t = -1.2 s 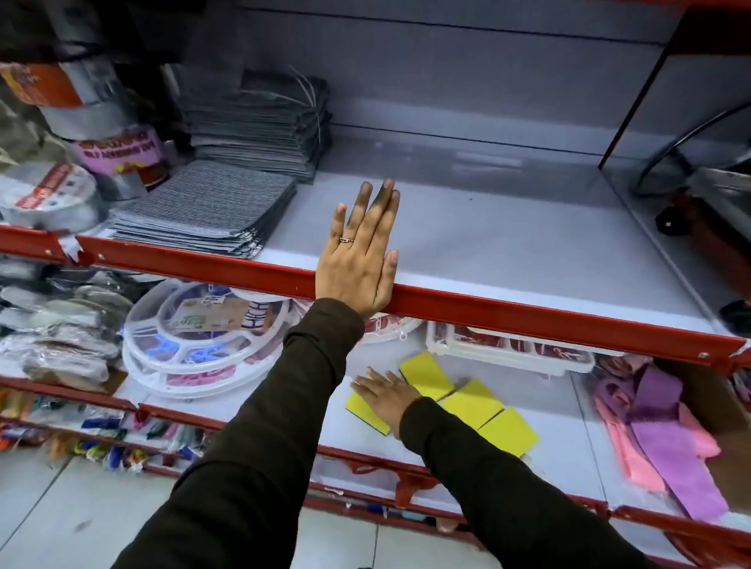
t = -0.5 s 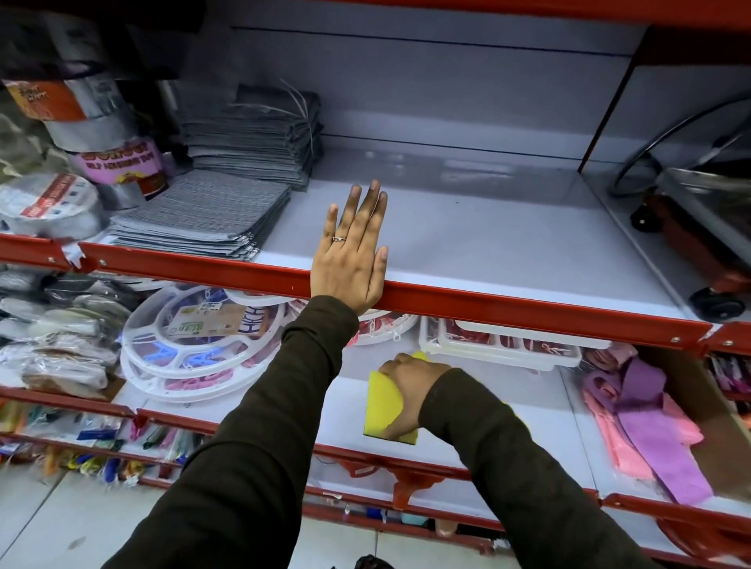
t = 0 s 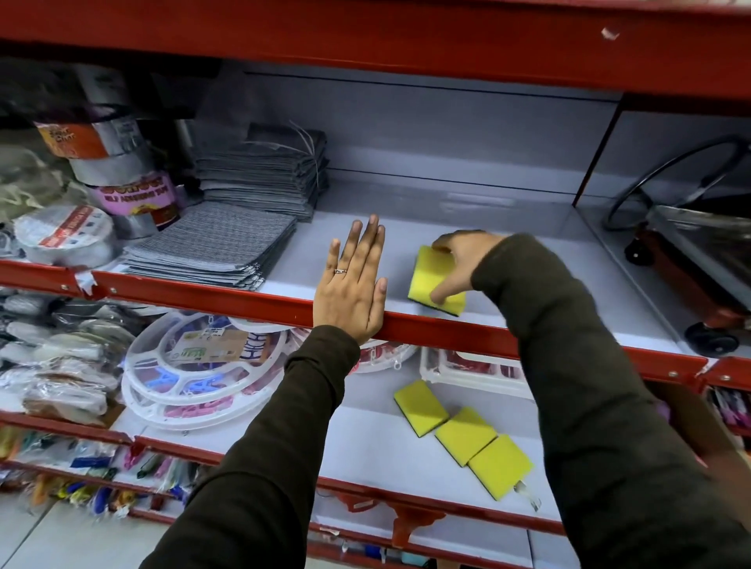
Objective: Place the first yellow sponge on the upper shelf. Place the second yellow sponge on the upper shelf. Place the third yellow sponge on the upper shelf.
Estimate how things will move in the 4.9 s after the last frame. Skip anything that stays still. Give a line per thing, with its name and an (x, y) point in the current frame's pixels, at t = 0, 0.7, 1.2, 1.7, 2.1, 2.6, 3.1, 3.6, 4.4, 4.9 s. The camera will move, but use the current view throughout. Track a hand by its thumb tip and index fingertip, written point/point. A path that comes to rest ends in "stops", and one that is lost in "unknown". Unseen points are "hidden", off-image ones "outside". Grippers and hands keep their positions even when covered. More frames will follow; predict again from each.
yellow sponge: (438, 282) (419, 292) stops
yellow sponge: (421, 407) (421, 407) (415, 405) (410, 412) (421, 416) (482, 292) stops
yellow sponge: (466, 435) (466, 435) (466, 435) (466, 435) (466, 435) (466, 435) (466, 435) (456, 435) (564, 289) (544, 305)
right hand: (429, 300)/(438, 254) (449, 417)/(432, 379) (411, 411)/(406, 378) (405, 433)/(402, 384) (409, 444)/(406, 367) (471, 313)/(474, 258) (467, 419)/(460, 378) (454, 467)/(464, 417) (560, 327)/(559, 272) (550, 325)/(557, 289)

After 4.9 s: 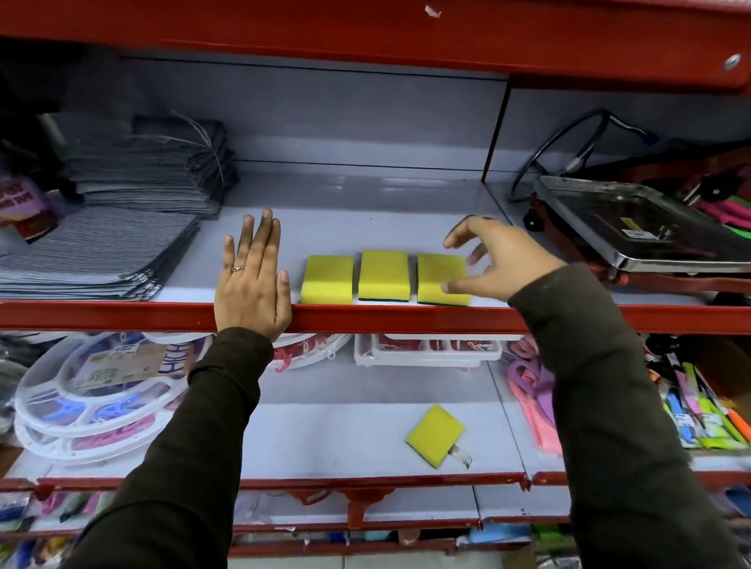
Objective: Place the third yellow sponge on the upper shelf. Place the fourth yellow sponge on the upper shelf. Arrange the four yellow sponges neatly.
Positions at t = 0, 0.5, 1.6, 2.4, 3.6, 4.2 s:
yellow sponge: (385, 276) (385, 276) (385, 276) (382, 275) (370, 283) (370, 283)
yellow sponge: (442, 279) (442, 279) (442, 279) (442, 279) (439, 280) (417, 283)
yellow sponge: (435, 435) (429, 433) (499, 271) (496, 282) (496, 281) (469, 281)
left hand: (281, 269)/(268, 219) (281, 269)/(269, 219) (281, 269)/(269, 219) (321, 297)/(332, 283) (447, 313)/(433, 297) (409, 307)/(396, 290)
right hand: (441, 297)/(446, 263) (417, 464)/(449, 419) (513, 304)/(502, 253) (392, 309)/(382, 283) (486, 329)/(477, 288) (462, 322)/(448, 284)

